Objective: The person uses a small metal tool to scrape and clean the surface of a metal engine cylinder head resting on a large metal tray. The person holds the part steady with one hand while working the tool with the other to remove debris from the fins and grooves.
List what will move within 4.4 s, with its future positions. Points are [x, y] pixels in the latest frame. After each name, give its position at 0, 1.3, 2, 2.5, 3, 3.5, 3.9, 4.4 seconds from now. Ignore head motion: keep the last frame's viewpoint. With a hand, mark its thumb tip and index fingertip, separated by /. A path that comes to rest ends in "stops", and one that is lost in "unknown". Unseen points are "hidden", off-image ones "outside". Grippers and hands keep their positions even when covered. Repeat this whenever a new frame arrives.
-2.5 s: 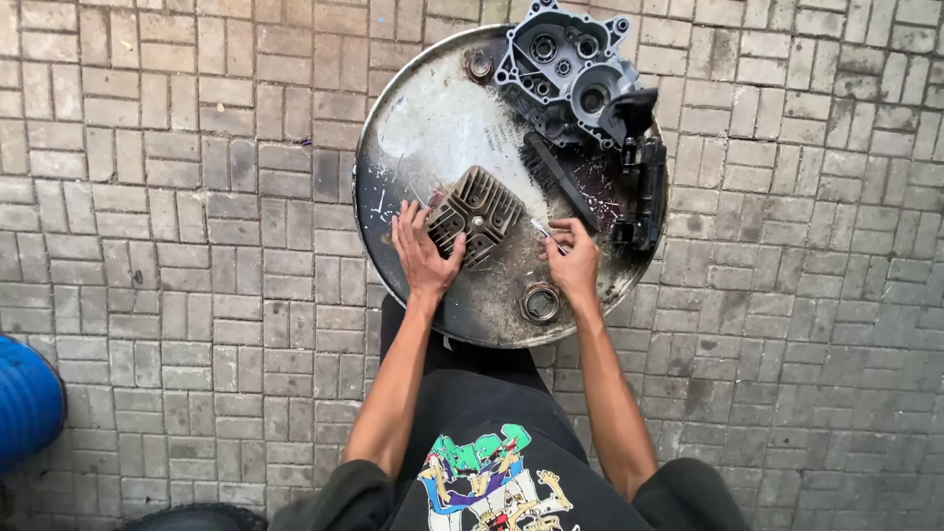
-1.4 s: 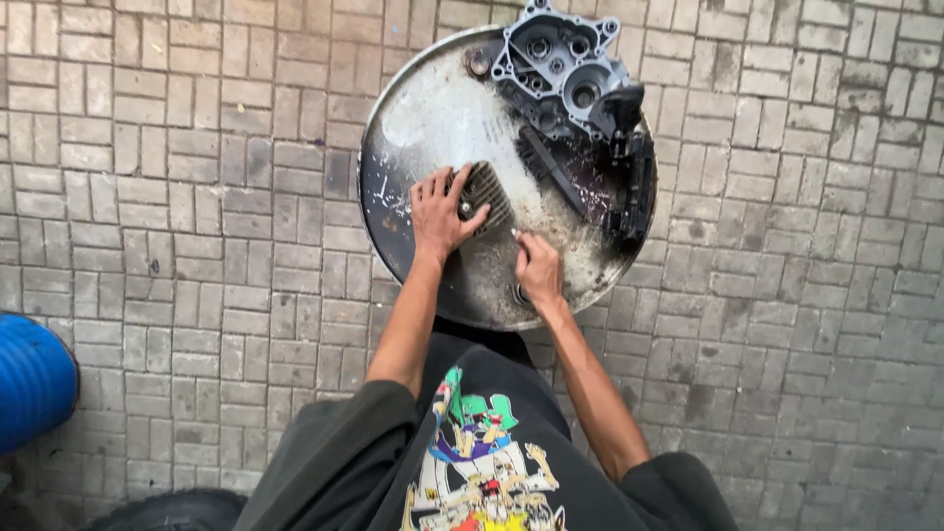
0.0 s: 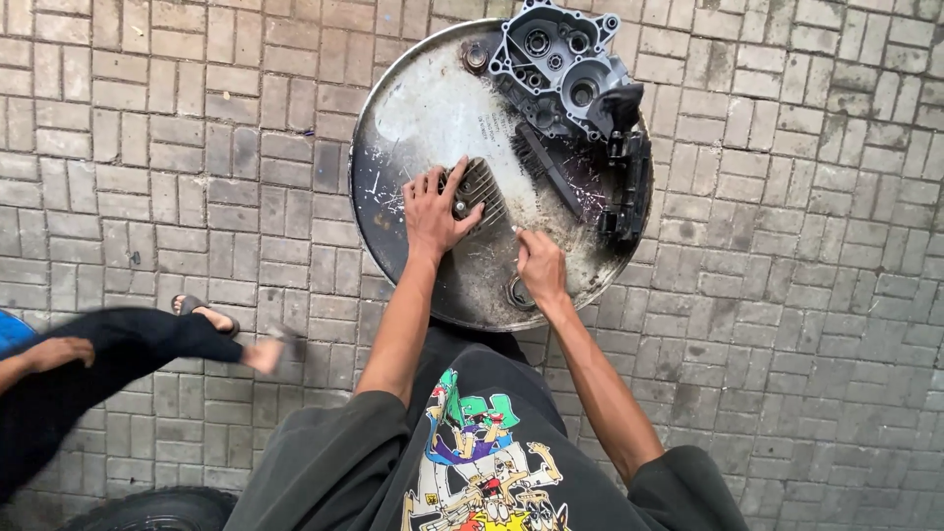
small metal scraping tool: [518, 232] [539, 236] [524, 211] [508, 207] [507, 204] [498, 217] [500, 217] [492, 217]
left hand: [480, 204]/[464, 158] [481, 201]/[463, 155] [460, 223]/[429, 176] [446, 247]/[415, 196] [442, 246]/[419, 200] stops
right hand: [521, 244]/[515, 241] [524, 238]/[527, 226] [521, 213]/[513, 210] [500, 214]/[493, 209] [499, 209]/[494, 205] [498, 216]/[491, 217] [500, 217]/[496, 218] [492, 217]/[489, 218]

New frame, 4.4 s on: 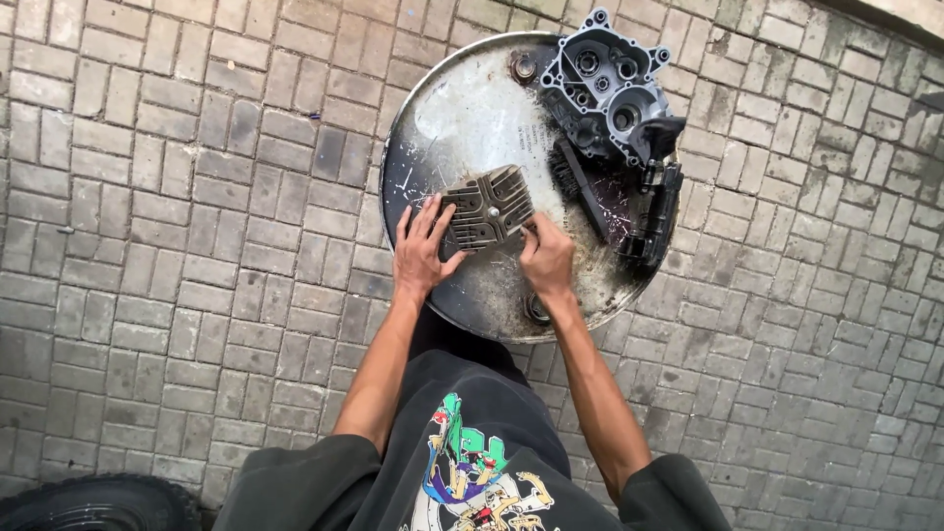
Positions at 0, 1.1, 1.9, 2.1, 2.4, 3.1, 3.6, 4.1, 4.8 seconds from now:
small metal scraping tool: [525, 229] [561, 255] [514, 253] [529, 247] [533, 253] [516, 245] [521, 249] [533, 252] [538, 202]
right hand: [526, 229]/[522, 230] [556, 256]/[551, 249] [518, 259]/[510, 255] [529, 255]/[524, 249] [531, 255]/[529, 247] [514, 255]/[513, 249] [521, 244]/[516, 242] [528, 247]/[522, 245] [523, 200]/[524, 204]

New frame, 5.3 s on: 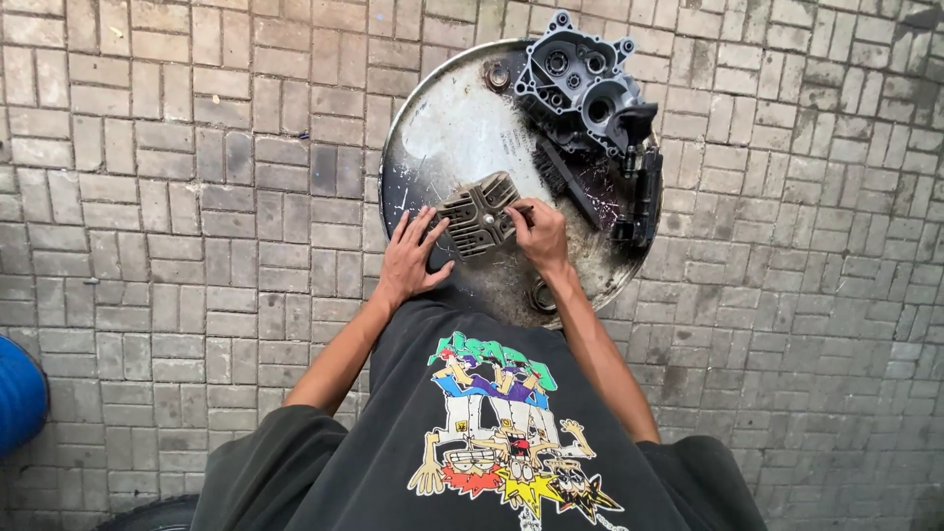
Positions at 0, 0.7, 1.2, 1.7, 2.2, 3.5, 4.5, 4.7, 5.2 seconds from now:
small metal scraping tool: [516, 209] [498, 219] [529, 198] [528, 199] [513, 205] [502, 222] [501, 234] [509, 242] [509, 244]
right hand: [507, 208]/[510, 211] [489, 216]/[490, 217] [516, 199]/[517, 202] [517, 201]/[517, 204] [502, 210]/[504, 210] [496, 222]/[495, 223] [499, 236]/[495, 236] [503, 242]/[502, 239] [507, 242]/[503, 239]

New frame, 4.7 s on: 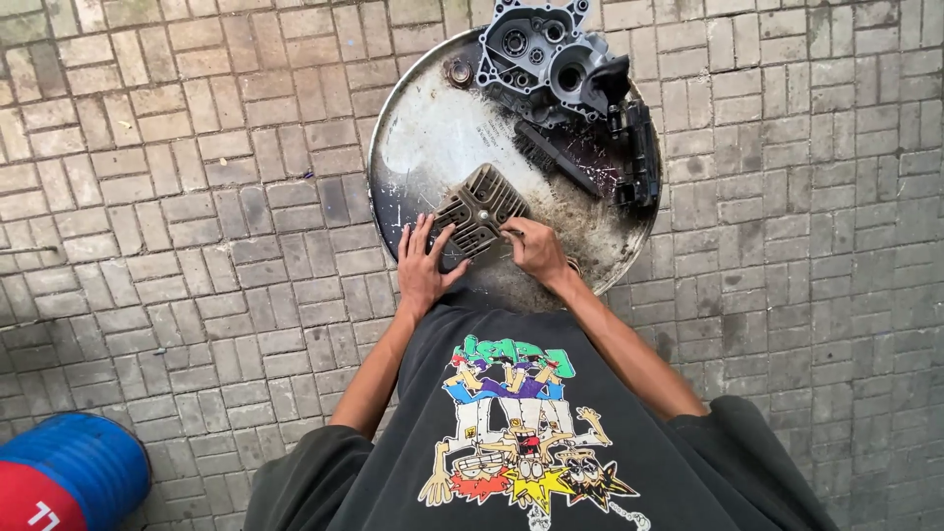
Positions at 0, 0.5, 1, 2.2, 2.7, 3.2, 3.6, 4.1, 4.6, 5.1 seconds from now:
right hand: [502, 233]/[501, 231] [505, 233]/[500, 230] [520, 248]/[514, 239] [519, 255]/[520, 260] [515, 250]/[514, 255] [510, 251]/[512, 257] [512, 251]/[513, 255] [512, 252]/[514, 256] stops

